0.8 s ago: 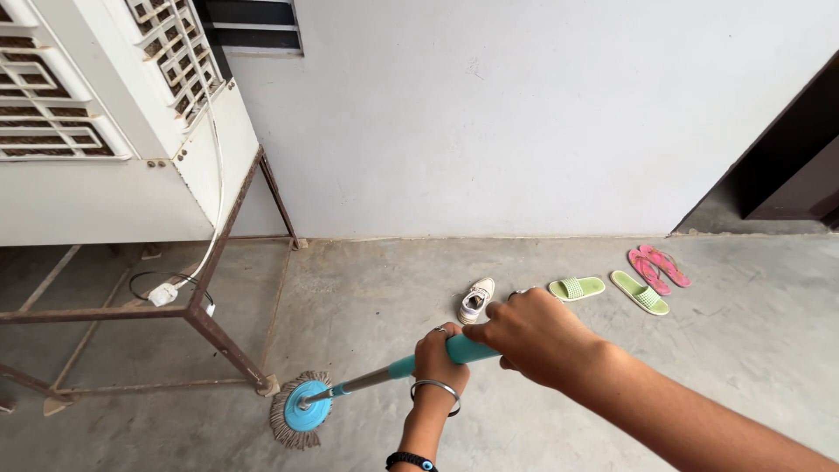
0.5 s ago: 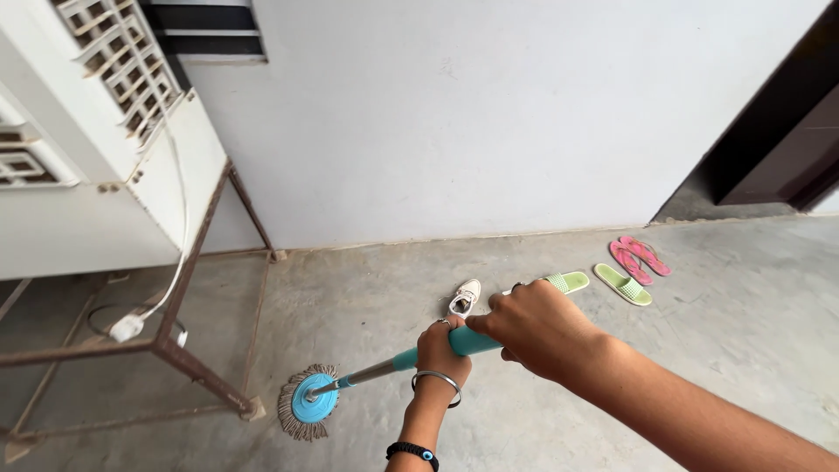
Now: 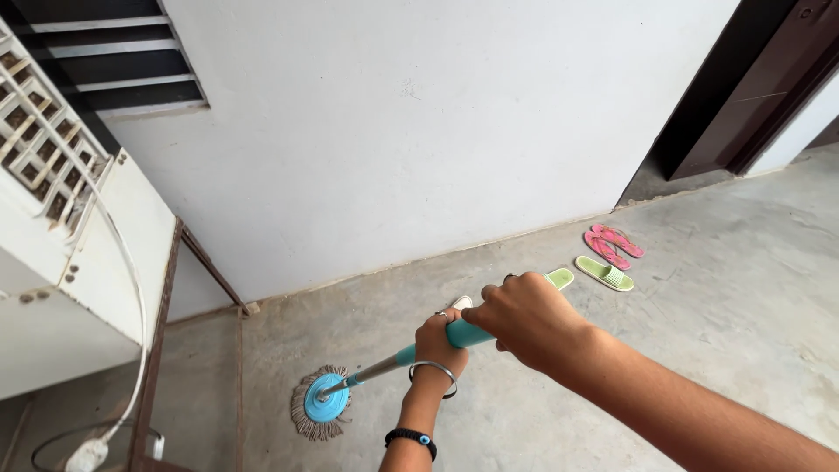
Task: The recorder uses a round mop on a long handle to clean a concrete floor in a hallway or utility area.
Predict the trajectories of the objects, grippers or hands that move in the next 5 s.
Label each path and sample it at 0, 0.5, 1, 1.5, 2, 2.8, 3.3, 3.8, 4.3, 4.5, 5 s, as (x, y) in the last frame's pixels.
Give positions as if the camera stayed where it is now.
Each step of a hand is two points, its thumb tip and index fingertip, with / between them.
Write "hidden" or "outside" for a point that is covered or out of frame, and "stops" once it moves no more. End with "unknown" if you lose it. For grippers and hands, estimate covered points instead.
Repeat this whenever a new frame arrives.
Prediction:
turquoise round spin mop with long handle: (376, 370) (364, 291) (371, 290) (419, 328) (493, 365) hidden hidden outside outside outside outside
left hand: (455, 335)/(463, 327) (442, 290)/(446, 285) (426, 309)/(433, 304) (470, 374)/(477, 358) (556, 421)/(575, 406) unknown
right hand: (506, 346)/(487, 321) (471, 310)/(459, 274) (449, 346)/(456, 317) (506, 419)/(504, 364) outside/(615, 437) unknown

